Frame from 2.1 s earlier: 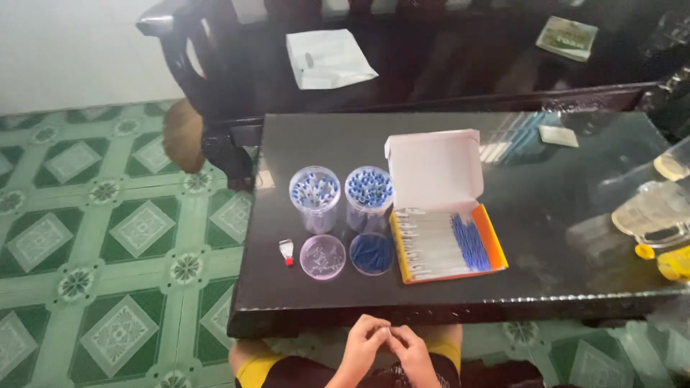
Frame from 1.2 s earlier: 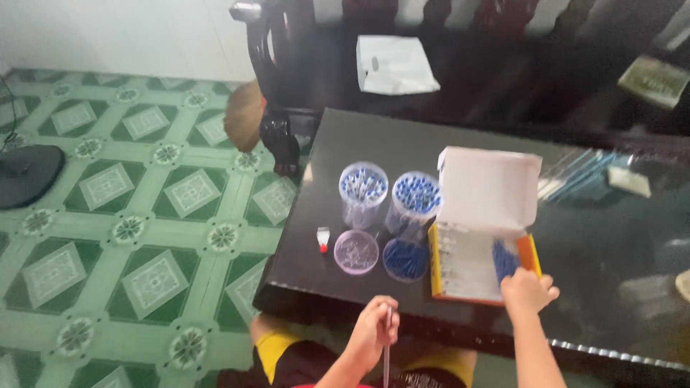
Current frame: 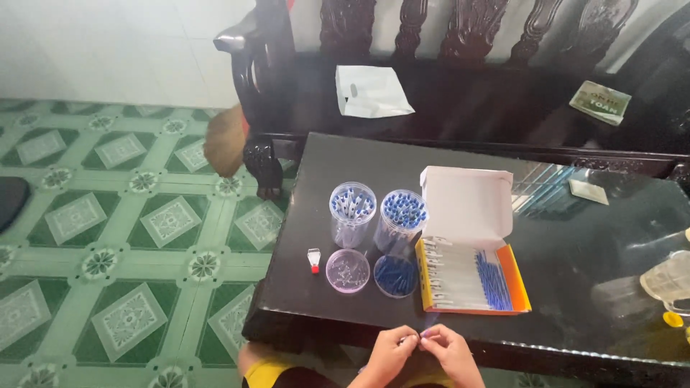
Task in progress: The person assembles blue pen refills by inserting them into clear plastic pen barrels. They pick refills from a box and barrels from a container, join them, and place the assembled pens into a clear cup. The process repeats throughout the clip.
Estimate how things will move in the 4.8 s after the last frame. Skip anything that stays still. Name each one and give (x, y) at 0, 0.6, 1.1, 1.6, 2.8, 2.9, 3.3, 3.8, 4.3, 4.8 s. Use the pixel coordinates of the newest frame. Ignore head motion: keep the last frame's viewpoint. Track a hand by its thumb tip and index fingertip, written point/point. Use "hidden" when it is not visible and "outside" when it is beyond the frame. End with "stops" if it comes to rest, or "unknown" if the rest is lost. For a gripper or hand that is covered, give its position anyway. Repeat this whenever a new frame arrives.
blue pen refill: (428, 327) (415, 338) (435, 348) (438, 355) (423, 366) (420, 363) (405, 363) (399, 347) (397, 354) (397, 354)
left hand: (414, 338)/(420, 345) (402, 332)/(411, 333) (407, 344)/(417, 345) (410, 356)/(420, 358) (409, 370)/(410, 375) (407, 368)/(409, 372) (402, 366)/(411, 366) (387, 354)/(391, 361) (387, 360)/(389, 369) (387, 361)/(389, 371)
right hand: (422, 341)/(420, 340) (436, 352)/(427, 346) (460, 354)/(451, 354) (464, 356)/(456, 356) (434, 353)/(439, 370) (430, 352)/(433, 368) (415, 350)/(414, 358) (407, 275)/(410, 260) (406, 275)/(408, 271) (405, 276)/(407, 264)

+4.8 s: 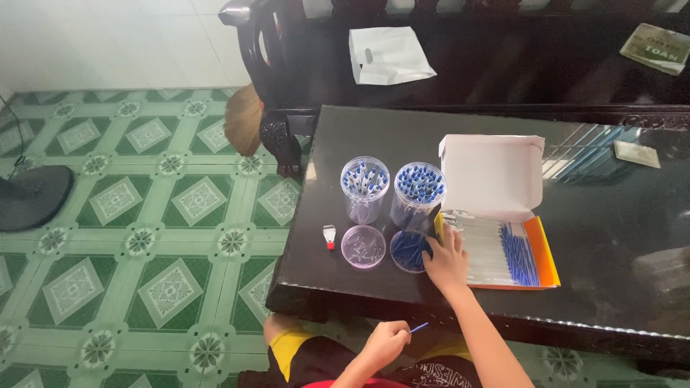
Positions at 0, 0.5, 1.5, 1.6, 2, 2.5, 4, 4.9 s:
blue pen refill: (415, 329) (414, 328) (411, 327) (411, 326) (405, 321) (404, 322) (417, 282) (418, 276)
blue pen cap: hidden hidden hidden hidden hidden hidden (444, 251) (430, 267)
left hand: (404, 336)/(407, 346) (403, 335)/(407, 344) (401, 334)/(406, 343) (400, 334)/(405, 342) (398, 332)/(401, 338) (397, 330)/(400, 338) (414, 292)/(421, 296) (410, 285)/(421, 285)
right hand: (423, 252)/(426, 239) (420, 251)/(428, 242) (418, 253)/(432, 256) (418, 252)/(432, 258) (418, 263)/(422, 249) (421, 260)/(423, 247) (449, 244)/(454, 232) (438, 263)/(435, 254)

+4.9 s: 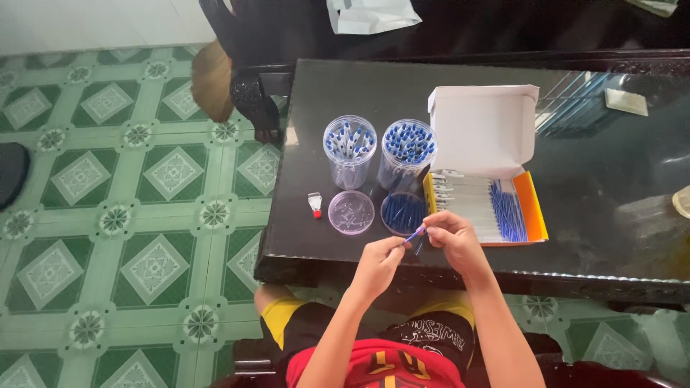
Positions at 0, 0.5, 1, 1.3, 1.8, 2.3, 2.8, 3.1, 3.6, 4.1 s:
clear pen barrel: (397, 250) (372, 264) (359, 263) (364, 269) (376, 273) hidden hidden hidden hidden hidden
blue pen cap: (419, 231) (421, 234) (416, 248) (415, 252) hidden hidden hidden hidden hidden hidden
left hand: (400, 250)/(411, 250) (398, 251)/(408, 246) (400, 254)/(402, 253) (405, 260)/(403, 249) (418, 264)/(410, 262) (351, 219)/(366, 226) (326, 120)/(333, 117) (343, 140)/(345, 135) (349, 230)/(345, 221) (346, 214)/(346, 215)
right hand: (427, 226)/(424, 217) (425, 229)/(424, 222) (424, 243)/(415, 240) (411, 236)/(401, 223) (430, 224)/(395, 216) (395, 278)/(389, 272) (412, 261)/(419, 242) (452, 210)/(456, 199) (448, 216)/(446, 204) (474, 204)/(476, 207)

